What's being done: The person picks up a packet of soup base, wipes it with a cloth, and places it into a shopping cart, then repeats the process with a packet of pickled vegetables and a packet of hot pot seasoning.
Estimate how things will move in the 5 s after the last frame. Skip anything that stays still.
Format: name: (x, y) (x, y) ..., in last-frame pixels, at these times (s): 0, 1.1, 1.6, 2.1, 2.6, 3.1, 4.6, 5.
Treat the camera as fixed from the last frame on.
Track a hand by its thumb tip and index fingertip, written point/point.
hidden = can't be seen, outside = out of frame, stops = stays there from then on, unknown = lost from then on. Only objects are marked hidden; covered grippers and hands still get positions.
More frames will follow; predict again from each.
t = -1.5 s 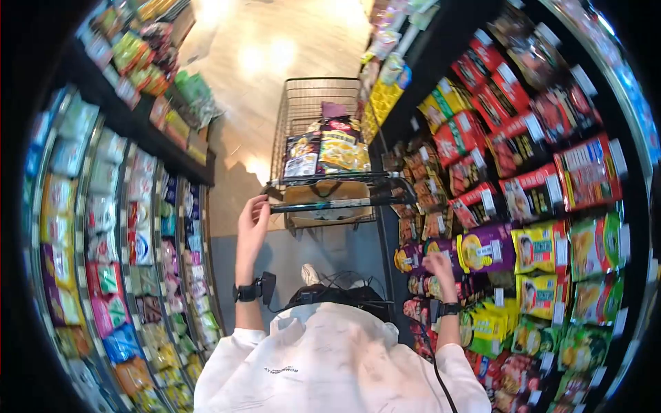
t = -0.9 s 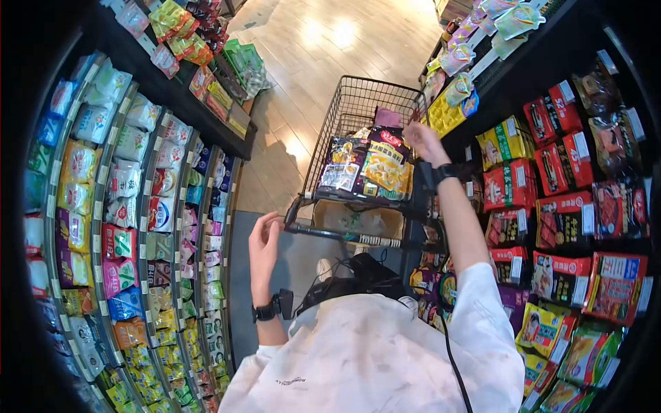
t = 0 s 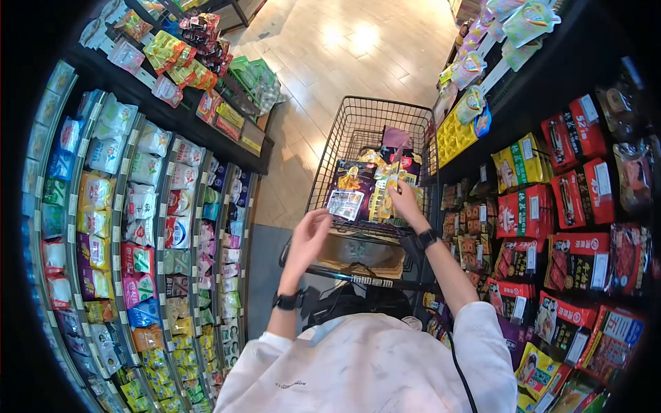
purple and yellow soup base packet: (398, 170) outside outside outside (462, 396) (472, 395) hidden hidden
left hand: (329, 220)/(329, 212) (404, 403)/(419, 389) outside/(471, 402) (440, 410)/(442, 405) (472, 375)/(467, 374) (481, 383)/(477, 380) (414, 352)/(414, 341) (336, 332)/(340, 319)
right hand: (390, 186)/(391, 183) outside/(437, 412) outside outside (457, 402)/(460, 398) (466, 399)/(469, 394) (502, 373)/(509, 373) (466, 364)/(468, 359)

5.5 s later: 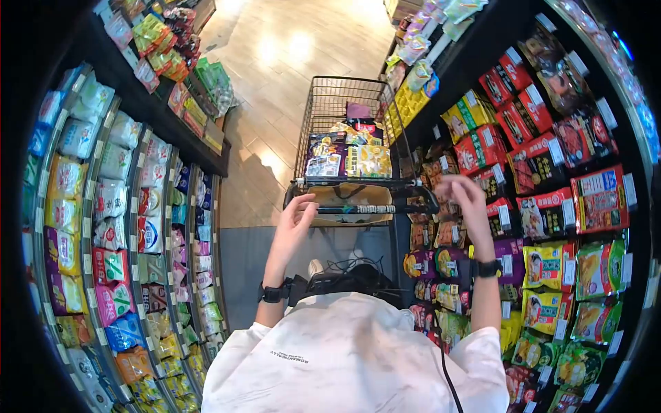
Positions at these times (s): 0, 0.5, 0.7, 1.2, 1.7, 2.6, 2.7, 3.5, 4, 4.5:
purple and yellow soup base packet: (368, 161) (368, 161) (366, 160) (372, 116) (385, 155) (493, 329) (482, 334) (499, 323) (500, 317) (501, 298)
left hand: (313, 206)/(315, 196) (278, 184)/(277, 180) (289, 179)/(289, 177) (352, 124)/(362, 139) (373, 172)/(369, 151) (483, 320)/(490, 303) (479, 318)/(482, 302) (496, 307)/(494, 304) (496, 300)/(492, 297) (490, 294)/(484, 286)
right hand: (456, 182)/(444, 179) (377, 147)/(374, 146) (374, 161)/(375, 157) (397, 138)/(398, 134) (424, 209)/(442, 180) (488, 329)/(486, 321) (482, 337)/(479, 330) (501, 323)/(494, 320) (502, 319)/(496, 316) (504, 306)/(497, 303)

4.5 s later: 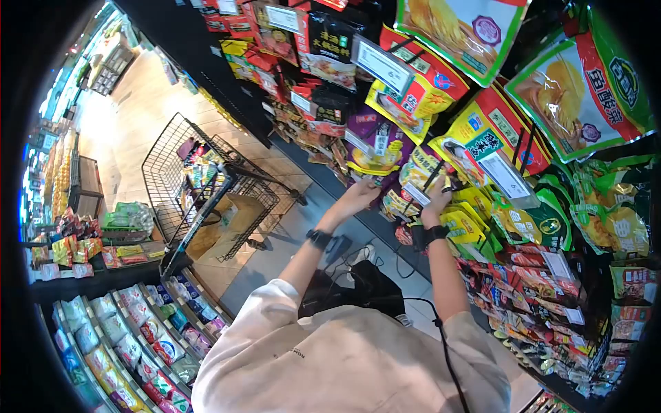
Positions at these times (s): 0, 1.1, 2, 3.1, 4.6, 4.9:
purple and yellow soup base packet: (205, 176) (205, 176) (200, 173) (161, 225) (408, 230) (407, 221)
left hand: (380, 191)/(375, 184) (145, 262)/(145, 256) (139, 255)/(142, 252) (167, 258)/(177, 244) (395, 222)/(393, 202) (393, 214)/(390, 191)
right hand: (443, 177)/(437, 179) (186, 197)/(188, 200) (208, 168)/(209, 160) (157, 291)/(132, 279) (413, 239)/(414, 232) (412, 228)/(417, 222)

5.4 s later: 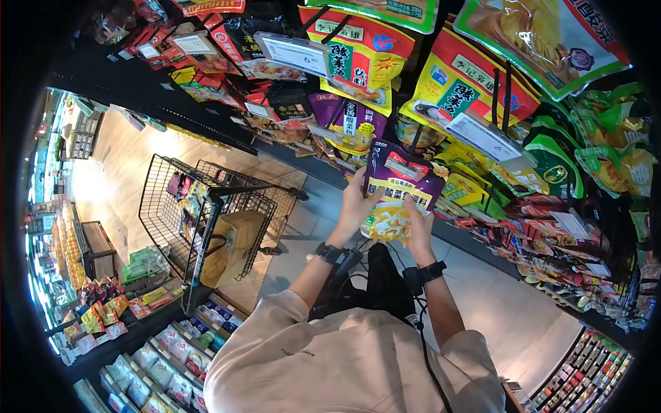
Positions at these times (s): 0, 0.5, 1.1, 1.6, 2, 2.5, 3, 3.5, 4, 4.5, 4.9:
purple and yellow soup base packet: (399, 194) (401, 186) (413, 143) (417, 138) stops
purple and yellow soup base packet: hidden hidden hidden (202, 204) (202, 204) (202, 204) (180, 208) (107, 245) (132, 334) (144, 312) (274, 229)
left hand: (383, 191)/(374, 169) (386, 183)/(372, 158) (299, 213)/(288, 195) (183, 307)/(179, 296) (159, 317)/(156, 308) (152, 316)/(153, 311) (159, 301)/(161, 297) (140, 289)/(146, 272) (140, 341)/(132, 319) (164, 335)/(167, 293) (260, 233)/(250, 196)
right hand: (407, 199)/(410, 193) (411, 190)/(415, 183) (425, 133)/(431, 133) (382, 173)/(383, 169) (163, 243)/(170, 246) (134, 202)/(137, 200) (185, 209)/(185, 202) (123, 248)/(123, 246) (176, 347)/(156, 343) (185, 337)/(153, 328) (283, 242)/(280, 224)

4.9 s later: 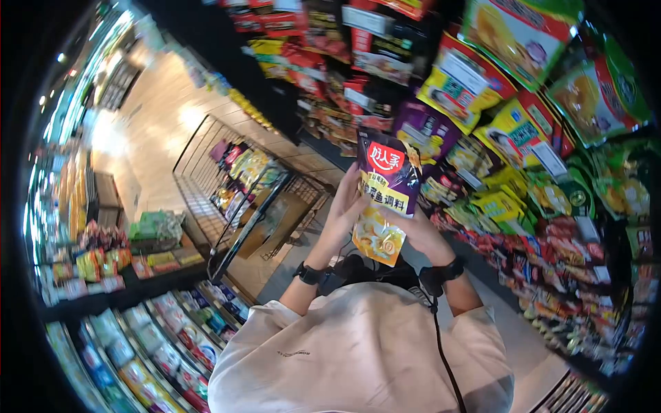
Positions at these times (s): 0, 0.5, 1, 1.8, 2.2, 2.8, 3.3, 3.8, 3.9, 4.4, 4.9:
purple and yellow soup base packet: (385, 196) (447, 213) (446, 206) (448, 203) (455, 180) (463, 158) (478, 161) (471, 160) stops
left hand: (374, 197)/(358, 166) (438, 213)/(432, 197) (437, 211)/(430, 197) (441, 206)/(433, 193) (447, 188)/(437, 168) (311, 224)/(305, 209) (229, 259)/(226, 243) (191, 294)/(189, 281) (187, 297)/(185, 284) (174, 300)/(174, 290) (170, 262)/(171, 259)
right hand: (383, 211)/(377, 198) (464, 215)/(455, 216) (477, 207)/(457, 205) (478, 203)/(461, 202) (475, 189)/(473, 186) (486, 159)/(486, 162) (447, 157)/(464, 144) (365, 185)/(361, 186) (314, 184)/(312, 185) (126, 181)/(131, 184) (249, 174)/(246, 163)

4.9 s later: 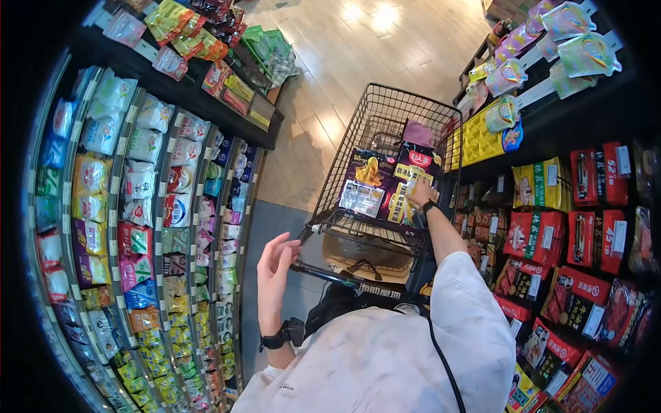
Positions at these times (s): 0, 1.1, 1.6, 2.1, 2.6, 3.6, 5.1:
purple and yellow soup base packet: (409, 204) (372, 263) (399, 397) outside outside (446, 399) (463, 391)
left hand: (288, 247)/(289, 234) (387, 311)/(384, 247) (389, 383)/(410, 376) outside outside outside/(436, 406) (363, 396)/(375, 380)
right hand: (409, 194)/(419, 182) (357, 322)/(360, 309) (399, 406)/(433, 396) outside outside (445, 403)/(447, 398) (445, 376)/(454, 381)

